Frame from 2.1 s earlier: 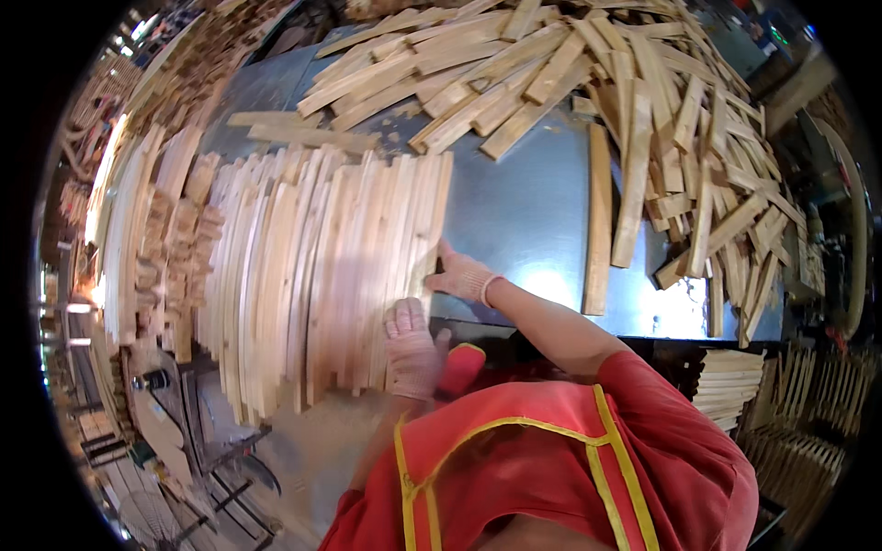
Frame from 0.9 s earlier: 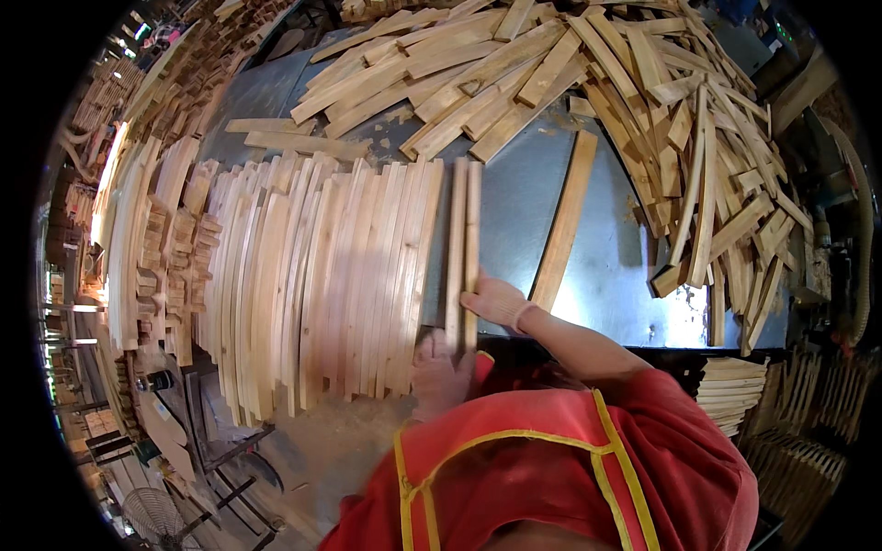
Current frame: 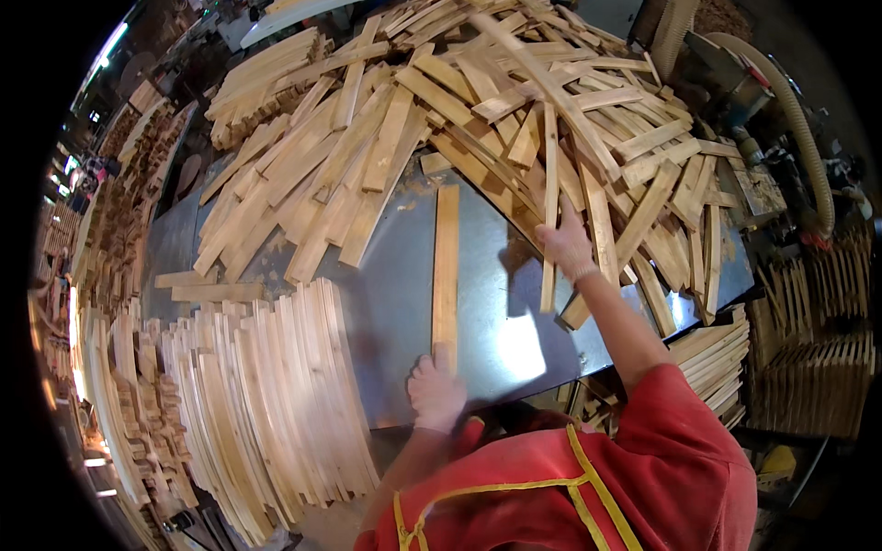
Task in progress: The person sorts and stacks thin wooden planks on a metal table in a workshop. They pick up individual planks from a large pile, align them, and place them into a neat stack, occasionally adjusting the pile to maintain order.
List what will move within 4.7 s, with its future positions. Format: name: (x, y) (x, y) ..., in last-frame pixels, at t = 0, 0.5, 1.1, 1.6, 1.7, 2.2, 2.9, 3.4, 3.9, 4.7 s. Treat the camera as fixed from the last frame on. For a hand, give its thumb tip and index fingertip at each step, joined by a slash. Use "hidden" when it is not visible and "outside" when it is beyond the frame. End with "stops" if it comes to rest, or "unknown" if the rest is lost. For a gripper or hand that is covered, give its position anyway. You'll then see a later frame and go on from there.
wooden plank: (445, 278) (411, 358) (352, 362) hidden hidden hidden hidden hidden hidden hidden
wooden plank: (550, 207) (434, 360) (363, 366) hidden hidden hidden hidden hidden hidden hidden
wooden plank: hidden hidden hidden (556, 267) (478, 293) (373, 352) (374, 373) (374, 373) hidden hidden
wooden plank: hidden hidden (616, 198) (616, 198) (616, 198) (616, 198) (446, 328) (443, 346) (392, 389) (379, 369)
wooden plank: hidden hidden (645, 235) (645, 235) (645, 235) (645, 235) (548, 326) (496, 328) stops
wooden plank: hidden hidden hidden hidden hidden (527, 162) (527, 162) (463, 208) (456, 316) (383, 382)
left hand: (465, 381)/(439, 348) (456, 440)/(437, 410) (411, 443)/(379, 417) (508, 397)/(485, 362) (502, 378)/(482, 361) (395, 422)/(363, 403) (457, 426)/(426, 395) (439, 406)/(409, 373) (435, 465)/(425, 451) (399, 434)/(372, 408)
right hand: (541, 231)/(561, 201) (432, 384)/(442, 353) (530, 271)/(550, 249) (556, 292)/(584, 252) (534, 293)/(554, 247) (529, 249)/(554, 230) (480, 354)/(479, 326) (509, 213)/(512, 187) (524, 344)/(520, 336) (528, 341)/(535, 342)

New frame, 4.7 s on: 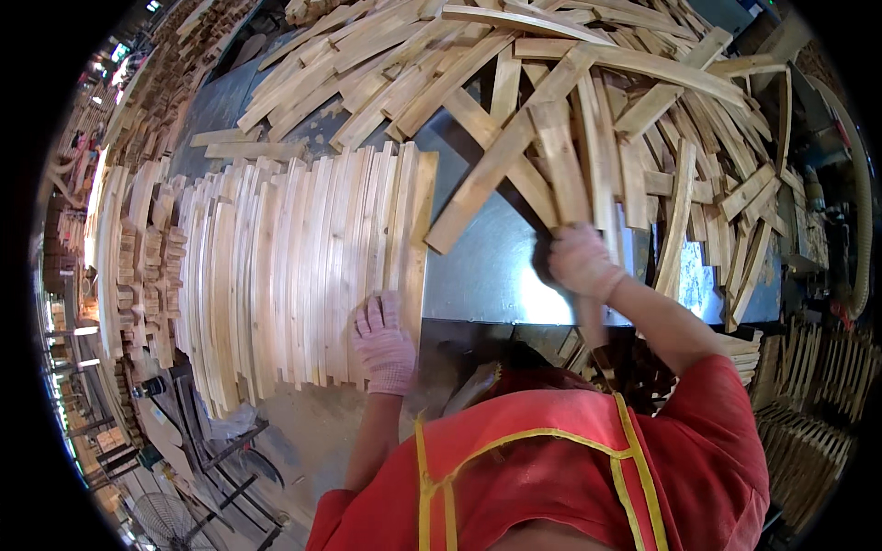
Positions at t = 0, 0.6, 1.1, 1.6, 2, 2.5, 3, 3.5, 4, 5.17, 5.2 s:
wooden plank: (503, 154) (577, 160) (485, 249) (403, 266) (421, 249) hidden hidden hidden hidden hidden hidden
wooden plank: (572, 214) (418, 240) (400, 253) hidden hidden hidden hidden hidden hidden hidden hidden
wooden plank: hidden hidden hidden (563, 142) (494, 221) (451, 240) (425, 259) hidden hidden hidden hidden
wooden plank: hidden hidden hidden hidden (670, 155) (663, 119) (463, 259) (434, 250) hidden hidden hidden
wooden plank: hidden (699, 252) (699, 252) (699, 252) (699, 252) (699, 252) (699, 252) (703, 272) (481, 201) (444, 249) (444, 249)
left hand: (400, 328)/(381, 293) (458, 337)/(455, 297) (408, 342)/(382, 305) (420, 345)/(415, 303) (430, 325)/(401, 296) (440, 312)/(418, 275) (445, 321)/(427, 292) (441, 312)/(426, 271) (507, 266)/(481, 246) (446, 295)/(419, 264) (447, 295)/(420, 264)
right hand: (561, 268)/(567, 272) (553, 192)/(549, 192) (477, 315)/(489, 299) (563, 196)/(582, 169) (482, 254)/(501, 213) (652, 179)/(676, 152) (454, 332)/(460, 291) (664, 292)/(663, 256) (507, 159)/(493, 145) (659, 279)/(647, 253) (659, 278)/(646, 250)

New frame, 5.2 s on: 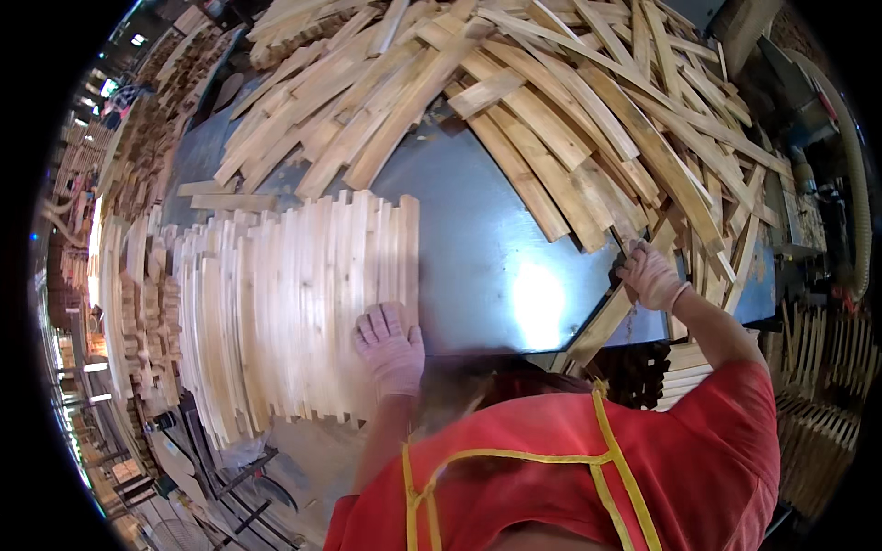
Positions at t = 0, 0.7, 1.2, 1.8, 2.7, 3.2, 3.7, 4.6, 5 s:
wooden plank: (623, 296) (417, 273) (402, 278) hidden hidden hidden hidden hidden hidden
wooden plank: hidden (507, 76) (461, 87) (418, 285) hidden hidden hidden hidden hidden
wooden plank: hidden hidden hidden (478, 246) (418, 297) (418, 297) hidden hidden hidden
wooden plank: hidden hidden hidden (561, 262) (561, 262) (534, 179) (432, 283) (429, 275) hidden
wooden plank: hidden hidden hidden hidden hidden hidden hidden (543, 210) (514, 206)
left hand: (415, 330)/(385, 303) (435, 342)/(415, 309) (426, 350)/(414, 317) (435, 338)/(415, 302) (467, 384)/(432, 350) (456, 388)/(426, 354) (452, 369)/(418, 335) (435, 361)/(422, 330) (434, 362)/(421, 331)
right hand: (632, 294)/(617, 266) (437, 257)/(435, 241) (533, 114)/(528, 85) (507, 298)/(521, 258) (562, 39)/(544, 33) (586, 256)/(602, 206) (433, 333)/(435, 313) (588, 24)/outside (504, 221)/(505, 216)

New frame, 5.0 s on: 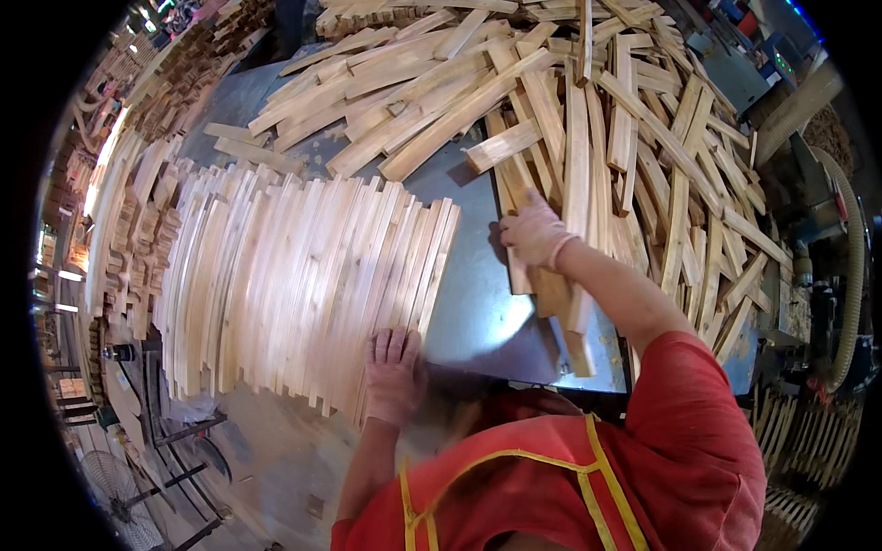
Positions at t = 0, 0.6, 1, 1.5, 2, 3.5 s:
wooden plank: (535, 237) (433, 282) hidden hidden hidden hidden
wooden plank: hidden (529, 183) (518, 222) (447, 303) hidden hidden
bundle of wooden planks: hidden hidden hidden (417, 316) (448, 308) (410, 308)
left hand: (420, 369)/(416, 336) (421, 363)/(419, 333) (425, 365)/(420, 333) (327, 395)/(304, 394) (403, 385)/(404, 382) (325, 333)/(325, 305)
right hand: (519, 249)/(521, 245) (525, 143)/(520, 149) (520, 272)/(521, 251) (458, 337)/(472, 306) (495, 271)/(501, 255) (466, 320)/(473, 286)

